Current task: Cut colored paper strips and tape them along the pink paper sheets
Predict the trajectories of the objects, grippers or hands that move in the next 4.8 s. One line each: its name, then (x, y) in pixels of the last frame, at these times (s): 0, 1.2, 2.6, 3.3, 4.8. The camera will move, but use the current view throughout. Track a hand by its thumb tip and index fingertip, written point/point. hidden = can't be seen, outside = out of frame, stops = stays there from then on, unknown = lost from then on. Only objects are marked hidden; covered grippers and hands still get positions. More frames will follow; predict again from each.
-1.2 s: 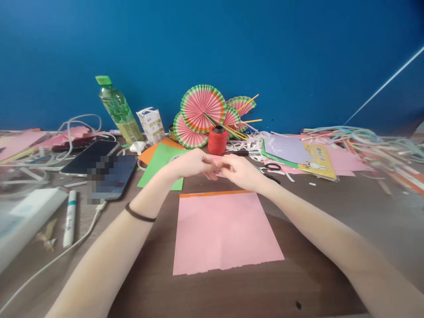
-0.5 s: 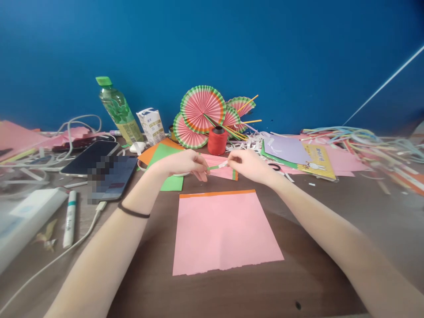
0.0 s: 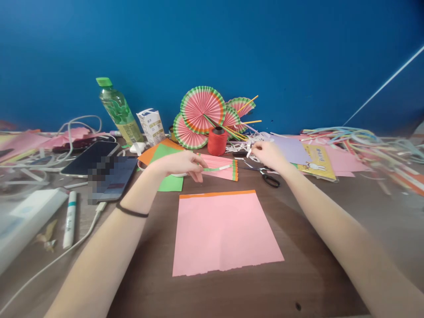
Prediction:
green paper strip: (209, 170) (205, 173) (218, 164) (211, 162) (218, 164)
left hand: (205, 173)/(207, 172) (214, 164)/(216, 177) (217, 167)/(219, 173) (213, 165)/(214, 167) (215, 168)/(220, 171)
right hand: (254, 151)/(251, 156) (226, 170)/(220, 173) (224, 164)/(219, 168) (252, 150)/(251, 155) (219, 168)/(224, 163)

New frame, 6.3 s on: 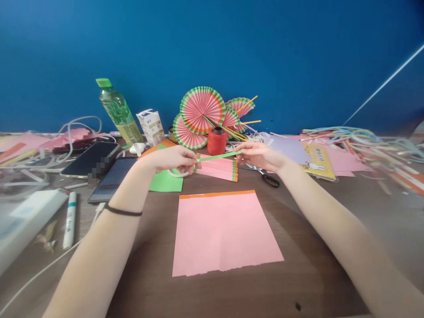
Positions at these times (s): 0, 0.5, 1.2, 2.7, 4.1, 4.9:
green paper strip: (219, 156) (226, 176) (232, 175) (224, 168) (212, 163) (229, 158)
left hand: (201, 165)/(199, 171) (212, 176)/(215, 184) (216, 168)/(217, 174) (219, 167)/(219, 175) (212, 167)/(211, 173) (219, 162)/(224, 158)
right hand: (242, 152)/(236, 152) (226, 171)/(225, 178) (226, 172)/(221, 178) (227, 171)/(221, 176) (254, 148)/(251, 152) (236, 161)/(234, 166)

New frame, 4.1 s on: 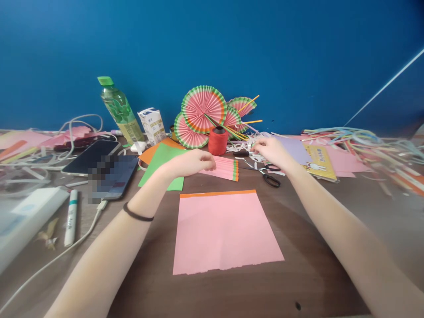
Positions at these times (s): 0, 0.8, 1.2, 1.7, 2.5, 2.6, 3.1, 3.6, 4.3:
green paper strip: (213, 163) (231, 158) (234, 163) (235, 175) (235, 178) (235, 178) (235, 178) (235, 178) (246, 169)
left hand: (213, 166)/(213, 173) (220, 161)/(226, 157) (220, 167)/(219, 169) (222, 167)/(222, 172) (223, 160)/(224, 166) (223, 160)/(224, 166) (223, 161)/(223, 166) (221, 161)/(224, 167) (213, 156)/(214, 161)
right hand: (255, 148)/(252, 152) (238, 160)/(236, 165) (238, 165)/(230, 170) (231, 157)/(231, 173) (231, 163)/(226, 167) (231, 163)/(226, 167) (230, 163)/(226, 167) (230, 162)/(225, 168) (241, 149)/(240, 155)

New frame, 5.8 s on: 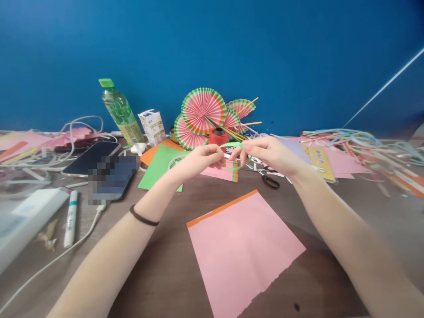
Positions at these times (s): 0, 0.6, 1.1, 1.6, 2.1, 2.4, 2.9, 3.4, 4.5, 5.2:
green paper strip: (233, 145) (263, 130) (270, 113) (237, 167) (250, 162) (247, 165) (237, 170) (232, 174) (231, 200) (227, 196)
pink paper sheet with orange edge: (239, 247) (239, 247) (232, 228) (230, 221) (230, 221) (230, 221) (230, 221) (230, 221) (236, 232) (236, 232)
left hand: (226, 154)/(225, 163) (214, 204)/(211, 191) (213, 199)/(209, 188) (226, 171)/(227, 176) (225, 175)/(223, 178) (235, 181)/(243, 177) (225, 182)/(220, 184) (208, 185)/(211, 183) (201, 202)/(201, 200) (197, 199)/(198, 199)
right hand: (242, 148)/(244, 165) (264, 129)/(264, 143) (273, 113)/(266, 132) (246, 141)/(235, 158) (250, 141)/(240, 154) (253, 132)/(241, 148) (256, 148)/(257, 152) (252, 164)/(249, 165) (251, 203)/(254, 201) (251, 197)/(255, 195)

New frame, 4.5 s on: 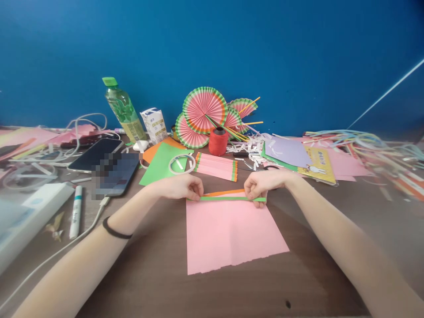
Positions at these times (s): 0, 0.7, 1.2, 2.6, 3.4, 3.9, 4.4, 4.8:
left hand: (200, 200)/(200, 198) (196, 197)/(197, 197) (193, 200)/(196, 192) (193, 200)/(186, 203) stops
right hand: (248, 203)/(252, 200) (248, 196)/(253, 194) (250, 196)/(254, 194) (241, 198)/(252, 195) stops

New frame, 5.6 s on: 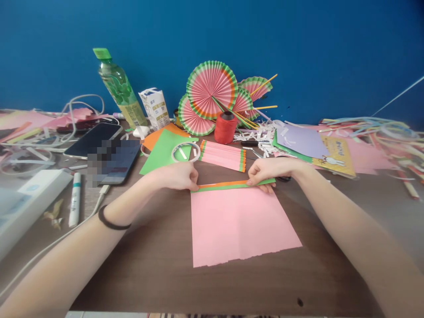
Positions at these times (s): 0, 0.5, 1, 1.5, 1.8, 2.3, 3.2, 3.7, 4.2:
left hand: (197, 190)/(189, 190) (196, 190)/(187, 189) (191, 191)/(202, 191) (196, 189)/(207, 193) (198, 187)/(208, 191) (209, 185)/(218, 188) (211, 188)/(226, 186) (216, 192)/(236, 189) (221, 194)/(235, 190)

